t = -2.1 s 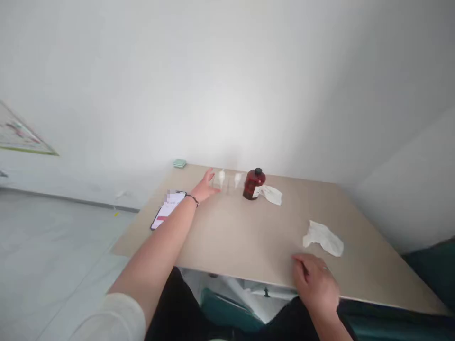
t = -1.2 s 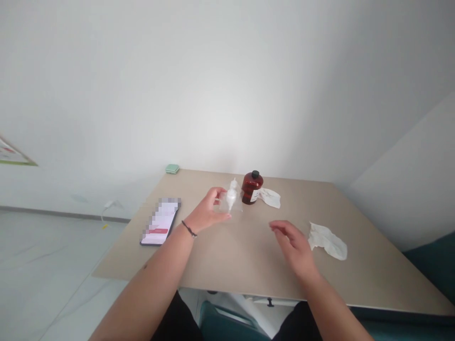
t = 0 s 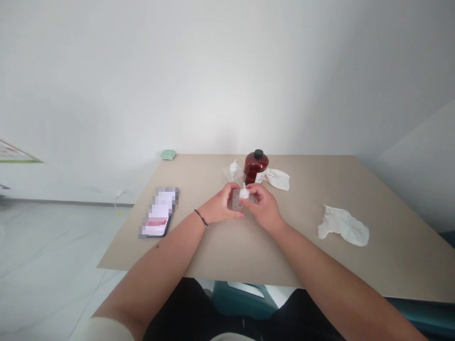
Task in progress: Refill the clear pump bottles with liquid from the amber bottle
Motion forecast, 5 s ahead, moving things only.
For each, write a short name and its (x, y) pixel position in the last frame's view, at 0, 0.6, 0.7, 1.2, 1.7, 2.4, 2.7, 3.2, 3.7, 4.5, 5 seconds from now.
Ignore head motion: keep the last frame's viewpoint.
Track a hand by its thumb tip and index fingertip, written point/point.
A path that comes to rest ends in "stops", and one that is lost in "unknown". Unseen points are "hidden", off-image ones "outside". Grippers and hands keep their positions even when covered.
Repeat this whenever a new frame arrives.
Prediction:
right hand: (240, 199)/(245, 196) (240, 199)/(244, 190) (240, 198)/(244, 191) (242, 197)/(244, 192) (242, 198)/(244, 190) (241, 200)/(244, 190) (243, 199)/(243, 192) (242, 199)/(245, 186) (240, 200)/(242, 191) (242, 198)/(241, 193) (241, 199)/(245, 190)

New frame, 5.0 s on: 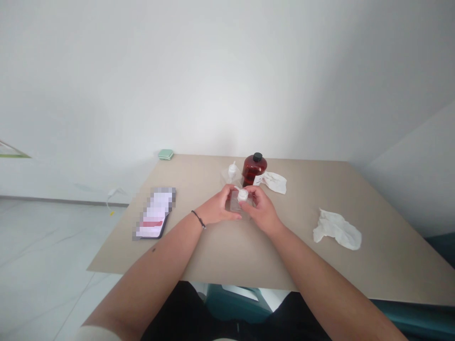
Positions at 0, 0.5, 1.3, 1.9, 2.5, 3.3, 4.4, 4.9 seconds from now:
white pump head: (242, 194) (243, 195) (244, 195) (244, 195) (243, 194) (246, 192) (264, 188) (264, 189)
right hand: (239, 201)/(243, 192) (241, 199)/(242, 194) (241, 201)/(244, 194) (241, 201)/(243, 192) (240, 201)/(241, 195) (242, 198)/(242, 195) (260, 190)/(257, 185) (260, 192)/(257, 185)

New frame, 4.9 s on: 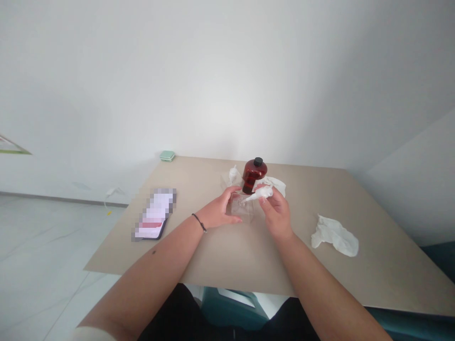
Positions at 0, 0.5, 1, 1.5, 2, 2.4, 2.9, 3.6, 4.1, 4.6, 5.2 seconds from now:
clear square pump bottle: (242, 207) (242, 206) (242, 206) (241, 206) (242, 206) (241, 207) (241, 206) (265, 199) (259, 204) (251, 207) (250, 207)
white pump head: (264, 192) (297, 188) (271, 195) stops
clear square pump bottle: (231, 179) (231, 179) (231, 179) (231, 179) (231, 179) (231, 179) (230, 178) (233, 201) (224, 188) (220, 183) (221, 184)
left hand: (242, 222)/(241, 188) (241, 222)/(241, 189) (241, 223)/(240, 189) (241, 222)/(241, 189) (240, 220)/(236, 185) (221, 184)/(218, 175) (231, 187)/(221, 165) (229, 213)/(226, 178) (221, 198)/(215, 171) (218, 191)/(210, 168) (221, 193)/(212, 170)
right hand: (260, 196)/(257, 189) (289, 191)/(289, 181) (274, 196)/(268, 192) (282, 198)/(269, 192) (282, 191)/(279, 183) (284, 190)/(278, 186) (240, 217)/(239, 192) (263, 209)/(264, 186) (258, 213)/(256, 189) (250, 217)/(251, 189) (251, 163)/(254, 161)

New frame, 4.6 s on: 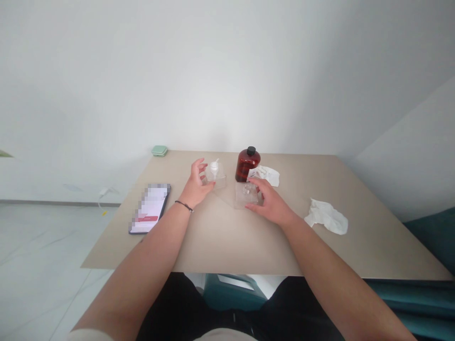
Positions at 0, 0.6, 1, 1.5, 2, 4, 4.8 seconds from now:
amber bottle: (247, 165) (245, 166) (250, 149) (238, 258) (252, 284) (226, 327) (234, 245)
black bottle cap: (251, 151) (251, 150) (262, 131) (265, 213) (275, 247) hidden (252, 228)
left hand: (214, 183)/(203, 161) (217, 185)/(205, 162) (218, 185)/(207, 163) (217, 180)/(209, 161) (219, 178)/(207, 154) outside/(244, 283) (246, 271)/(236, 215)
right hand: (245, 206)/(246, 179) (245, 153)/(248, 151) (255, 131)/(256, 133) (249, 213)/(249, 215) (258, 245)/(256, 246) (215, 324)/(224, 294) (253, 232)/(235, 227)

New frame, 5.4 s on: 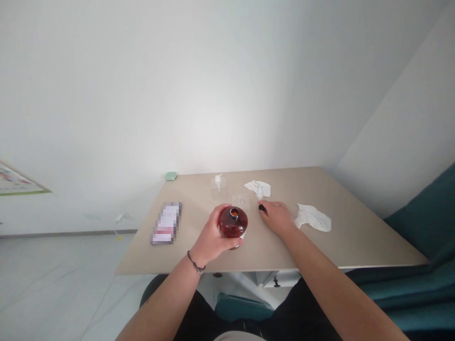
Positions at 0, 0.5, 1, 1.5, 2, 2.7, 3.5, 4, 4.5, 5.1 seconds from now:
clear square pump bottle: (239, 201) (240, 203) (241, 204) (229, 197) (230, 200) stops
amber bottle: (233, 224) (245, 209) (263, 198) (257, 189) (253, 192) stops
left hand: (242, 241)/(231, 208) (258, 216)/(241, 192) (244, 218)/(233, 190) (231, 206)/(222, 186) (232, 208)/(225, 187) (233, 207)/(226, 187) (235, 208)/(227, 189) stops
right hand: (262, 210)/(259, 203) (243, 228)/(250, 189) (260, 209)/(272, 182) (254, 198)/(260, 178) (257, 200)/(253, 183) (260, 199)/(252, 185) stops

